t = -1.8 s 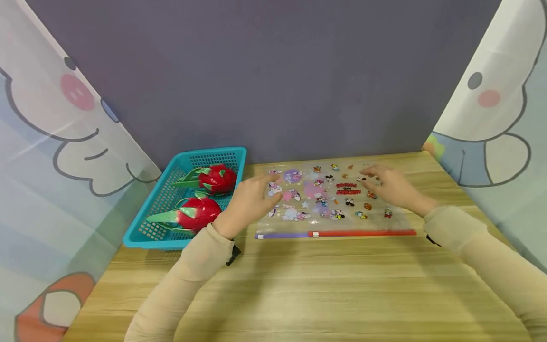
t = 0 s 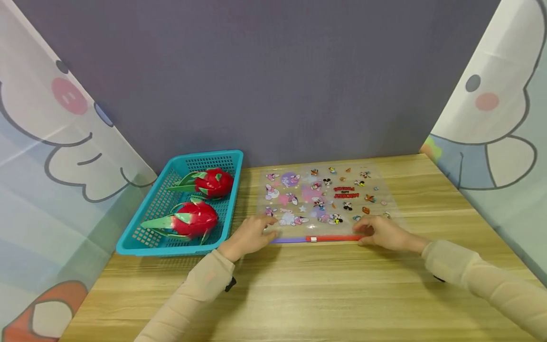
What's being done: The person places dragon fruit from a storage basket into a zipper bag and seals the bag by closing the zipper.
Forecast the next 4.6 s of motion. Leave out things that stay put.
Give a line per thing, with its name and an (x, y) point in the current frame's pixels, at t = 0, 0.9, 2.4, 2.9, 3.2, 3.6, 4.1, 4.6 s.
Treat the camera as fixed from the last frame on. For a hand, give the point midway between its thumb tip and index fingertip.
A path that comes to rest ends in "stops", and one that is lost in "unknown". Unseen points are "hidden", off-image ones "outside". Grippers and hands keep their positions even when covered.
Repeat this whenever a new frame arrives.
clear cartoon bag with red zipper: (352, 199) (352, 198) (347, 194) (341, 194) (336, 196) (331, 195) stops
left hand: (277, 231) (280, 235) (278, 235) (292, 224) (300, 211) (302, 197) (302, 196) (297, 197)
right hand: (359, 241) (359, 238) (352, 224) (341, 217) (327, 214) (314, 211) (312, 209) (316, 208)

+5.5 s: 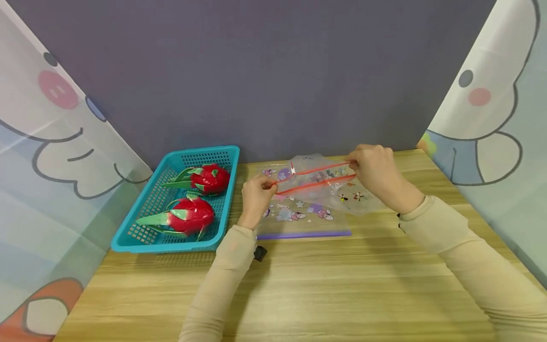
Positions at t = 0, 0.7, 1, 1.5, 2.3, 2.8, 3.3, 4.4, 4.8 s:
clear cartoon bag with red zipper: (326, 181) (322, 182) (321, 182) (321, 185) (331, 188) stops
left hand: (275, 184) (273, 193) (279, 198) (286, 204) (286, 216) (253, 231) (201, 215) (184, 217) (184, 217)
right hand: (351, 161) (349, 159) (345, 161) (338, 165) (342, 169) stops

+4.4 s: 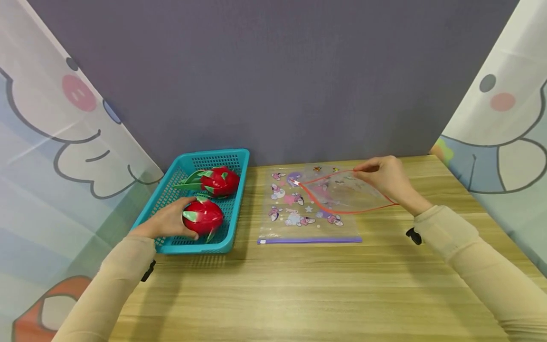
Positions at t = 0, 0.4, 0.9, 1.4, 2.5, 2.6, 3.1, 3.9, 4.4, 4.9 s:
red dragon fruit with green leaves: (200, 217) (200, 216) (200, 216) (200, 212) (201, 193) (202, 190) (229, 183) (271, 194) (292, 199) (300, 194)
left hand: (193, 218) (193, 219) (193, 218) (193, 213) (193, 196) (193, 191) (221, 184) (264, 195) (287, 199) (296, 194)
right hand: (358, 174) (357, 174) (358, 175) (357, 174) (355, 175) (355, 174) (353, 173) (345, 173) (340, 176) (336, 177)

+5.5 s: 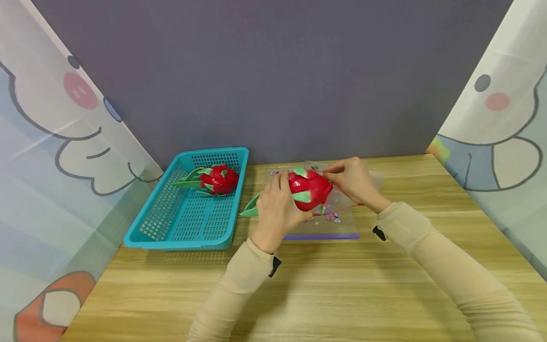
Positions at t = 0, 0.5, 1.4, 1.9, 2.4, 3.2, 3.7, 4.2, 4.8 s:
clear cartoon bag with red zipper: (343, 188) (345, 185) (348, 176) (359, 166) (363, 167) (351, 165) (358, 167) (351, 171) (345, 176)
red dragon fruit with green leaves: (303, 190) (311, 199) (317, 199) (307, 190) (310, 193) (301, 194) (307, 191) (301, 183) (303, 186)
left hand: (301, 192) (311, 201) (317, 203) (308, 193) (315, 194) (305, 196) (310, 192) (301, 179) (306, 185)
right hand: (325, 174) (324, 173) (322, 173) (316, 173) (316, 168) (306, 165) (314, 170) (315, 174) (318, 175)

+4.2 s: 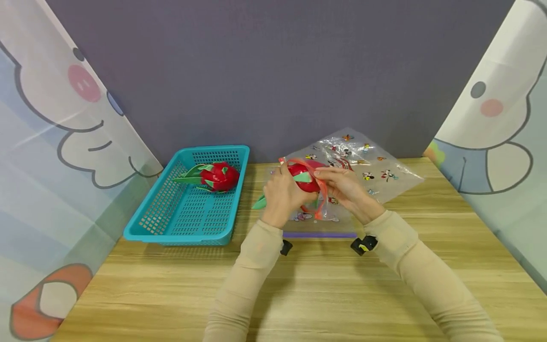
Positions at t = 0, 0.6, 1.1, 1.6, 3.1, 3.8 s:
clear cartoon bag with red zipper: (350, 169) (344, 175) (335, 192) (335, 198) (318, 181) (320, 180)
red dragon fruit with green leaves: (301, 181) (303, 184) (308, 191) (310, 184) (304, 190) (306, 194)
left hand: (301, 177) (306, 183) (312, 189) (311, 179) (299, 172) (306, 170)
right hand: (316, 172) (318, 173) (319, 171) (325, 162) (342, 125) (344, 123)

